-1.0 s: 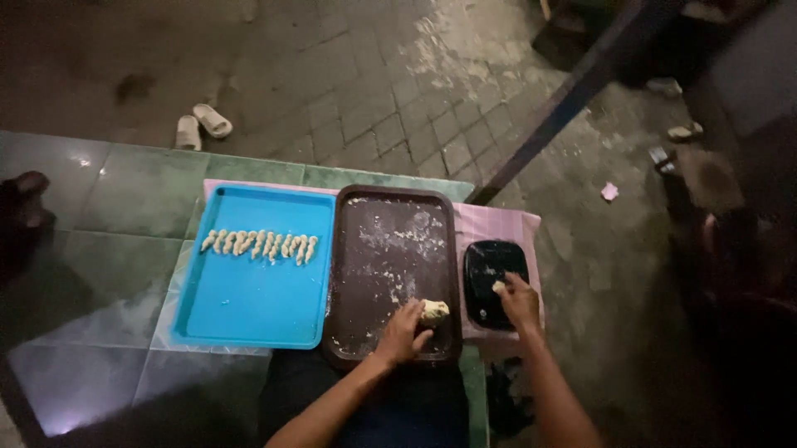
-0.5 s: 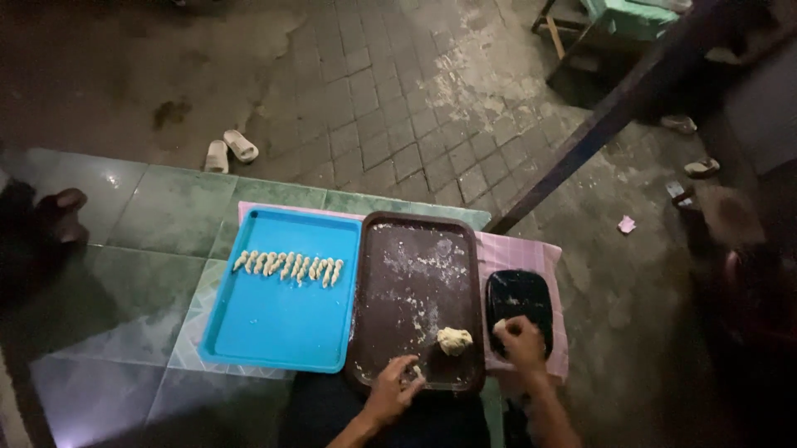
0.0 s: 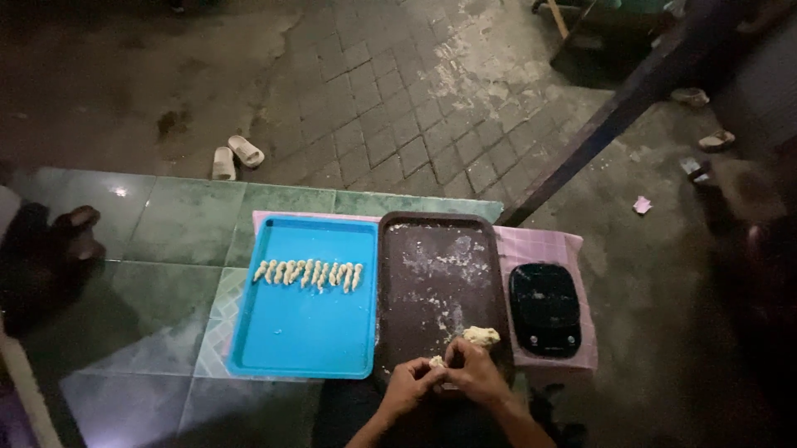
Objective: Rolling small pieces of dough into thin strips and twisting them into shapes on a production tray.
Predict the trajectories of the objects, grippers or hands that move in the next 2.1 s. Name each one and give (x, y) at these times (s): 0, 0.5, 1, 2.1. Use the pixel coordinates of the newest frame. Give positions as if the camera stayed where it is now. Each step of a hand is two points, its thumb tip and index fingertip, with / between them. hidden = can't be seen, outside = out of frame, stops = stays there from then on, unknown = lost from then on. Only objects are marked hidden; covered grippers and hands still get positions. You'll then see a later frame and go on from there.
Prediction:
small dough piece: (437, 362) (404, 361) (398, 344) (435, 378)
left hand: (440, 371)/(441, 375) (405, 366)/(409, 377) (400, 350)/(413, 347) (435, 383)/(440, 372)
right hand: (440, 372)/(448, 365) (407, 375)/(405, 368) (398, 346)/(399, 346) (442, 388)/(436, 379)

